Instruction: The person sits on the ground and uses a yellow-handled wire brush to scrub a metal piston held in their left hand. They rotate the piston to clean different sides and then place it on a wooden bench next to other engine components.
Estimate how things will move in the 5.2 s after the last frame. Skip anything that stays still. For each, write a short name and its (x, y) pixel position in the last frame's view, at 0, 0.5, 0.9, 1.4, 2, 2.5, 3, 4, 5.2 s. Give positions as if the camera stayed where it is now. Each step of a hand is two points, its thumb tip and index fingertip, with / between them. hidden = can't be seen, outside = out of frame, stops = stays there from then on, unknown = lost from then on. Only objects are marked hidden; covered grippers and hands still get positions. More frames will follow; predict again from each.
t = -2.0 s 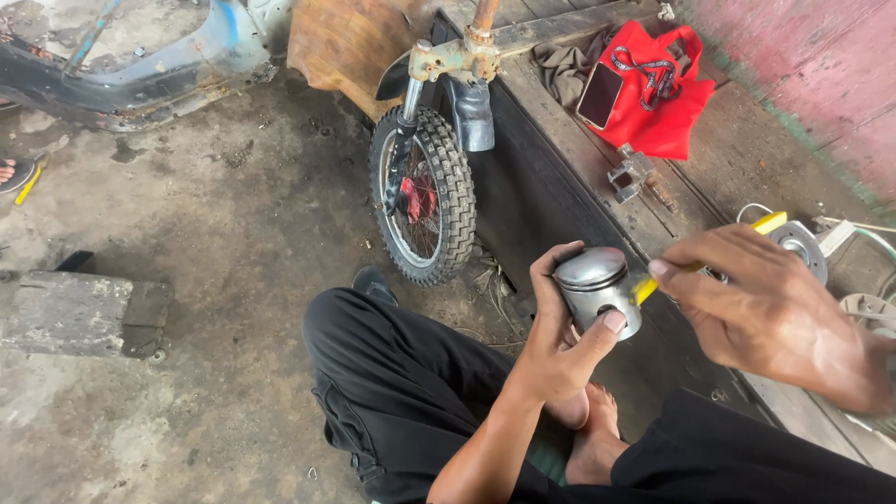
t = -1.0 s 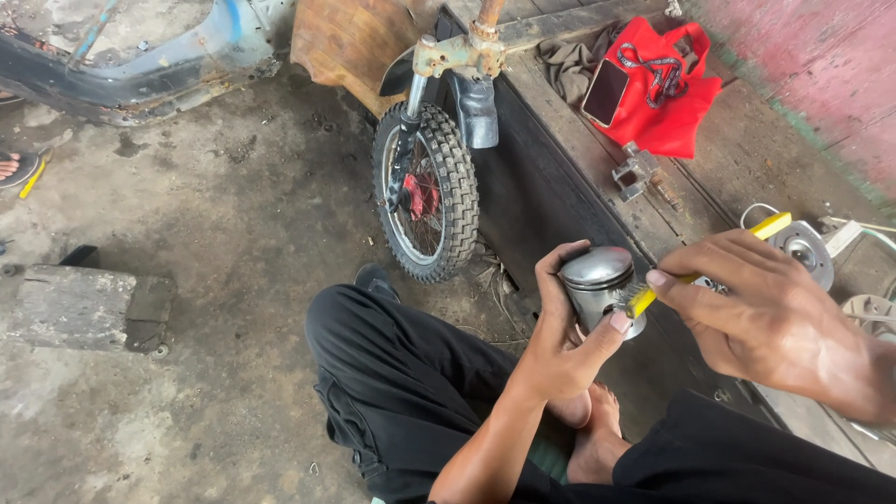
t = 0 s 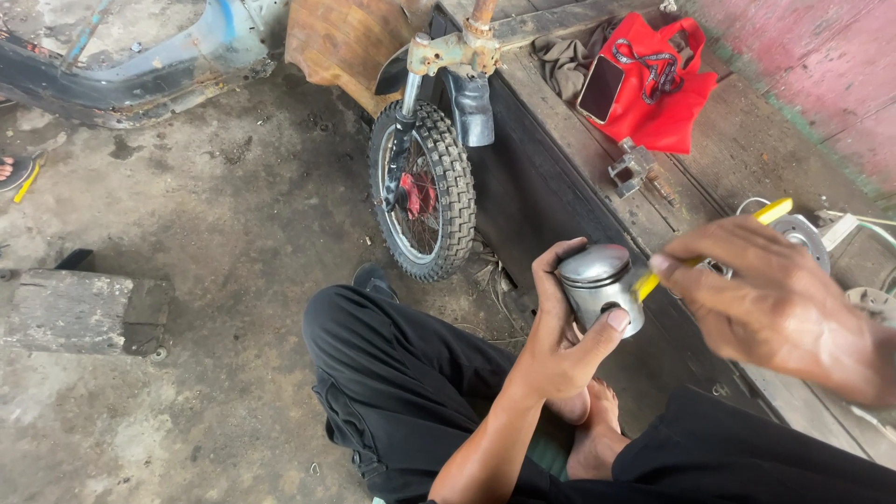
left hand: (621, 316)/(587, 249) (623, 313)/(587, 247) (624, 315)/(591, 247) (623, 315)/(589, 247) (624, 312)/(587, 246) (622, 312)/(586, 246) (626, 310)/(588, 245) (633, 304)/(584, 244) (631, 300)/(578, 242)
right hand: (688, 270)/(662, 270) (686, 275)/(661, 277) (674, 280)/(656, 280) (693, 262)/(667, 264) (709, 260)/(673, 259) (672, 271)/(656, 270) (685, 269)/(661, 270) (657, 279)/(647, 280) (665, 278)/(655, 274)

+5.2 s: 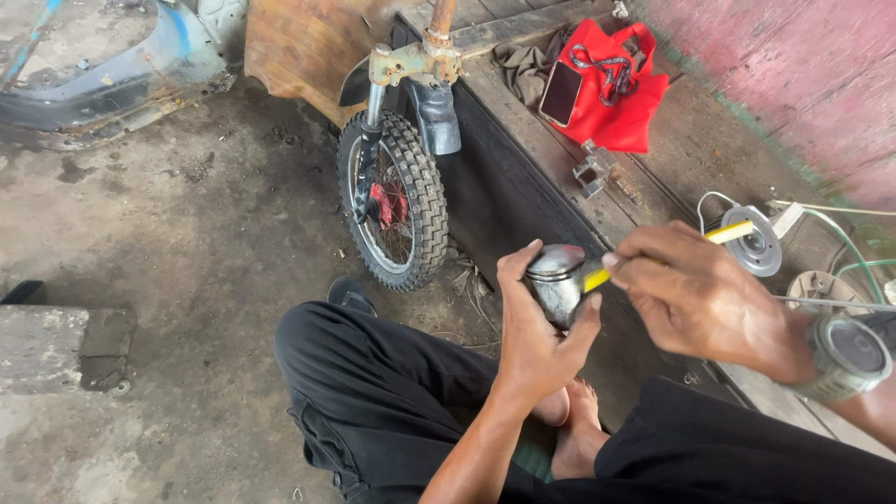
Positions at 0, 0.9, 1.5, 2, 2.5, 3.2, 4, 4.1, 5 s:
silver metal piston: (559, 284) (556, 284) (563, 285) (558, 282) (546, 257) (559, 242) (497, 255) (497, 257) (476, 270)
yellow-handled wire brush: (664, 256) (659, 251) (656, 253) (649, 257) (662, 219) (693, 109) (560, 97) (550, 102) (516, 178)
left hand: (594, 300)/(540, 247) (592, 300)/(540, 248) (598, 301)/(545, 247) (591, 298)/(538, 244) (574, 266)/(528, 227) (572, 241)/(539, 216) (504, 256)/(480, 232) (502, 258)/(481, 233) (507, 251)/(482, 219)
right hand: (624, 277)/(614, 273) (620, 275)/(610, 269) (621, 273)/(600, 269) (615, 279)/(590, 273) (619, 219)/(624, 196) (686, 117)/(702, 78) (562, 112)/(559, 106) (554, 118)/(550, 110) (492, 187)/(500, 155)

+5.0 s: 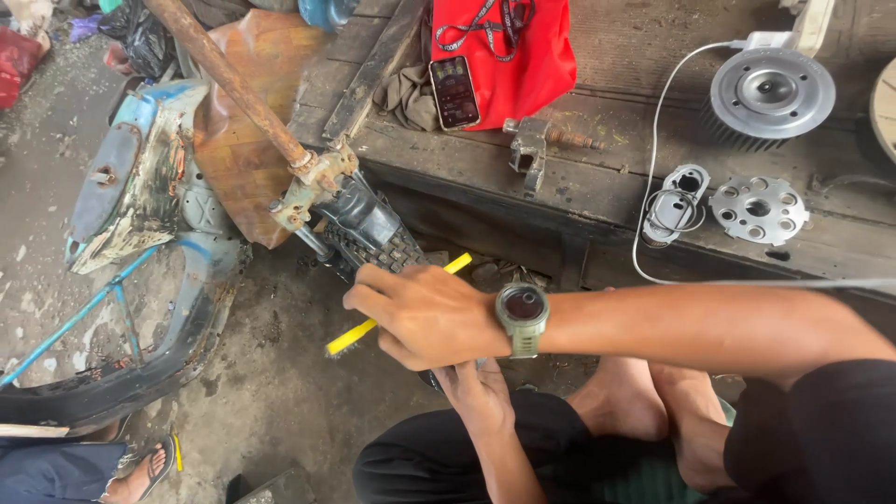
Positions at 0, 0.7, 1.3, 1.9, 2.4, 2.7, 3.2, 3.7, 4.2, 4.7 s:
silver metal piston: (445, 375) (517, 362) (513, 401) (460, 469) (471, 492) (490, 474) (485, 466) (470, 474) (494, 428) (505, 423)
yellow-handled wire brush: (398, 305) (596, 278) (591, 344) (536, 360) (558, 366) (574, 381) (559, 405) (553, 380) (565, 346) (580, 352)
left hand: (462, 340)/(428, 314) (533, 374)/(487, 317) (527, 435)/(457, 336) outside/(411, 400) outside/(418, 419) outside/(437, 403) outside/(437, 401) outside/(424, 401) (509, 466)/(450, 364) (526, 466)/(457, 361)
right hand: (383, 327)/(361, 308) (563, 313)/(562, 307) (550, 389)/(558, 391) (521, 403)/(519, 402) (538, 406)/(543, 402) (555, 419)/(554, 423) (539, 450)/(547, 449) (540, 413)/(545, 421) (543, 382)/(540, 378) (559, 395)/(572, 403)

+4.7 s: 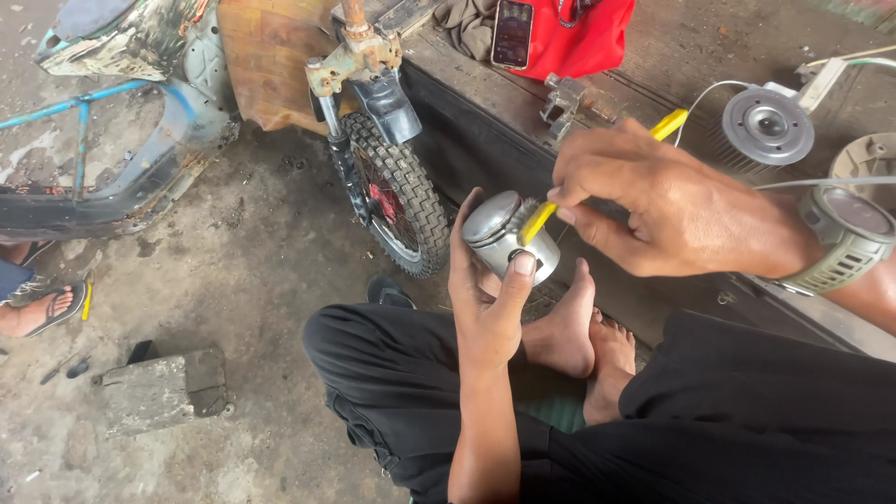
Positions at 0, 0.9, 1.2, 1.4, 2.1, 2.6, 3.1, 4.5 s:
silver metal piston: (511, 239) (511, 242) (497, 239) (497, 240) (524, 252) (558, 190) (605, 156) (612, 160)
yellow-handled wire brush: (602, 178) (594, 176) (613, 142) (640, 93) (692, 20) (738, 81) (713, 161) (677, 186)
left hand: (525, 260)/(481, 193) (529, 260)/(486, 192) (515, 254)/(470, 192) (518, 253)/(472, 190) (542, 277)/(501, 190) (569, 200)/(533, 154) (619, 172)/(592, 134) (522, 188)/(585, 177)
right hand: (571, 213)/(579, 221) (563, 218)/(570, 222) (578, 166)/(580, 163) (588, 124)/(597, 114) (631, 41)/(634, 51) (687, 106)/(690, 103) (670, 184)/(665, 179) (658, 194)/(664, 192)

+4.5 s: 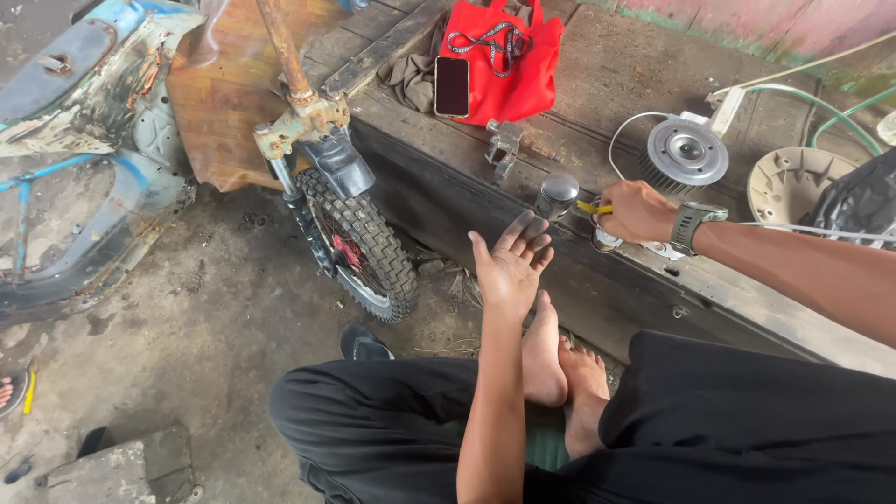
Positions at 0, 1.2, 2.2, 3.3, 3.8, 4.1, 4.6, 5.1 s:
yellow-handled wire brush: (616, 211) (582, 232) (557, 242) (559, 249) (559, 250) (553, 257) (553, 255) (546, 255)
thin dark piston rings: hidden (505, 243) (491, 269) (484, 275) (480, 281) (481, 284) (479, 284) (470, 289)
left hand: (471, 231)/(528, 214) (486, 258)/(492, 211) (535, 301)/(430, 228) (525, 309)/(419, 238) (515, 322)/(429, 248) (517, 325)/(428, 251) (521, 320)/(424, 254) (511, 323)/(415, 253)
right hand: (600, 221)/(606, 218) (552, 252)/(540, 222) (523, 263)/(532, 265) (519, 281)/(539, 285) (529, 274)/(538, 278) (514, 293)/(548, 290) (514, 288)/(537, 286) (509, 295)/(538, 291)

